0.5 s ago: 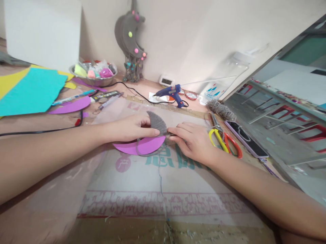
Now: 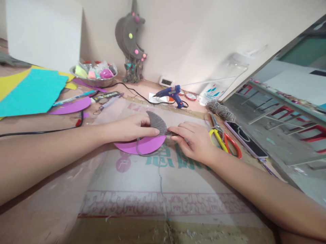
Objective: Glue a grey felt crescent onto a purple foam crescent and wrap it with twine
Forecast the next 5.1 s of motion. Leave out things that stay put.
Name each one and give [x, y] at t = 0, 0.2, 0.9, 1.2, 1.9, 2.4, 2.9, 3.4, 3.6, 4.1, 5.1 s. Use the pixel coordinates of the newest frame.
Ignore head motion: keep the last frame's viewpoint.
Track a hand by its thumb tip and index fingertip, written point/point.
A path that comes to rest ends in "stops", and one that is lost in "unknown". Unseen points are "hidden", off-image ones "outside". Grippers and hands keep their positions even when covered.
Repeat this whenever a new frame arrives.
pink utility knife: [171, 134] [171, 134] [171, 133] [174, 131] [177, 136] [178, 137] [181, 131] [172, 133] [172, 133] [171, 134] [173, 131]
left hand: [160, 133]/[163, 136] [161, 133]/[163, 137] [160, 134]/[162, 137] [159, 133]/[161, 136] [160, 135]/[157, 138] [160, 134]/[154, 137] [160, 131]/[155, 136] [159, 132]/[158, 136] stops
right hand: [173, 137]/[168, 131] [172, 137]/[168, 131] [173, 137]/[167, 132] [173, 135]/[169, 128] [167, 136]/[171, 143] [165, 138]/[169, 142] [174, 135]/[171, 130] [172, 137]/[169, 130] [171, 137]/[168, 131] [172, 137]/[168, 132] [173, 133]/[168, 128]

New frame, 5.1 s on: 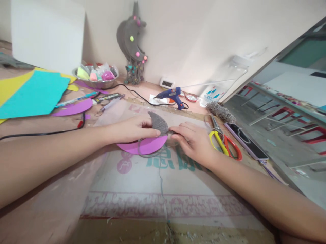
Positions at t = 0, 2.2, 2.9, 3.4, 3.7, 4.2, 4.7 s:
purple foam crescent with grey wrapping: [155, 140] [156, 130] [154, 128] [152, 125] [151, 129] stops
blue hot glue gun: [171, 94] hidden [188, 81] [185, 128] [181, 132] stops
pink utility knife: [173, 133] [174, 120] stops
left hand: [161, 135]/[161, 139] [158, 115]/[150, 124] [156, 110]/[148, 120] [153, 110]/[147, 118] [151, 112]/[146, 116] stops

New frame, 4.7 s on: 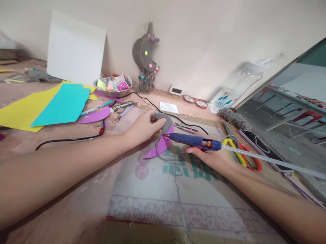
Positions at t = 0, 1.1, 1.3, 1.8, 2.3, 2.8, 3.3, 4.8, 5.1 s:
blue hot glue gun: [194, 141] [195, 140] [195, 140] [198, 139] [200, 137] [202, 135] [204, 133] [223, 108] [194, 98]
right hand: [185, 147]/[194, 149] [185, 147]/[192, 147] [186, 146]/[191, 146] [187, 144]/[187, 139] [190, 141]/[191, 141] [192, 139]/[194, 141] [194, 136]/[196, 138] [212, 113]/[206, 123] [191, 102]/[191, 104]

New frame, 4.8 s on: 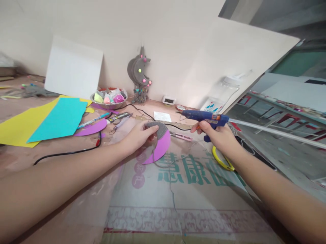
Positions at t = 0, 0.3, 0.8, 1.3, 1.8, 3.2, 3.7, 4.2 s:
purple foam crescent with grey wrapping: [162, 143] [163, 143] [163, 143] [160, 136] [161, 145] [162, 148] [162, 152] [162, 154]
blue hot glue gun: [205, 118] [183, 108] [175, 112] stops
strand of twine: [155, 163] [155, 163] [155, 163] [158, 159] [180, 134] [171, 145] [172, 143] [172, 142]
left hand: [160, 127]/[155, 132] [161, 127]/[155, 132] [161, 126]/[156, 133] [154, 121]/[153, 130] [160, 129]/[155, 136] [162, 134]/[159, 137] [163, 137]/[159, 142] [164, 139]/[160, 143]
right hand: [198, 121]/[194, 130] [181, 112]/[182, 113] [177, 119]/[180, 116] [163, 168]/[161, 160] [186, 131]/[186, 135] [174, 143]/[175, 146] [174, 143]/[174, 145] [174, 141]/[174, 143]

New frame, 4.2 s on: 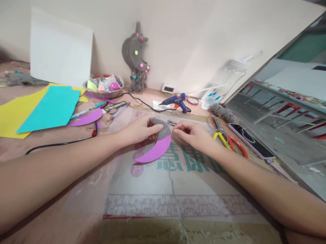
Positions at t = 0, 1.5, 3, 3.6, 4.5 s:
purple foam crescent with grey wrapping: [161, 143] [162, 141] [164, 138] [164, 139] [165, 137]
left hand: [164, 128]/[160, 133] [164, 125]/[162, 130] [166, 127]/[155, 137] stops
right hand: [175, 131]/[174, 133] [174, 131]/[169, 123] [173, 131]/[177, 141] [174, 129]/[173, 131] [176, 128]/[175, 128]

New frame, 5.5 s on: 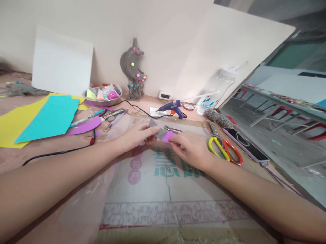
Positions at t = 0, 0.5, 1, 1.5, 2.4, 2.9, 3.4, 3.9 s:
purple foam crescent with grey wrapping: [163, 135] [167, 129] [170, 131] [169, 132] [161, 126] stops
blue hot glue gun: [171, 106] [171, 106] [172, 106] [173, 107] [190, 136] [186, 139] stops
left hand: [162, 127]/[155, 139] [161, 129]/[156, 134] [161, 126]/[156, 134] [161, 128]/[158, 135] [157, 126]/[153, 129] stops
right hand: [172, 144]/[170, 144] [186, 123]/[184, 125] [178, 117]/[179, 111] [173, 114]/[175, 110] [182, 141]/[181, 143] [178, 144]/[180, 142] stops

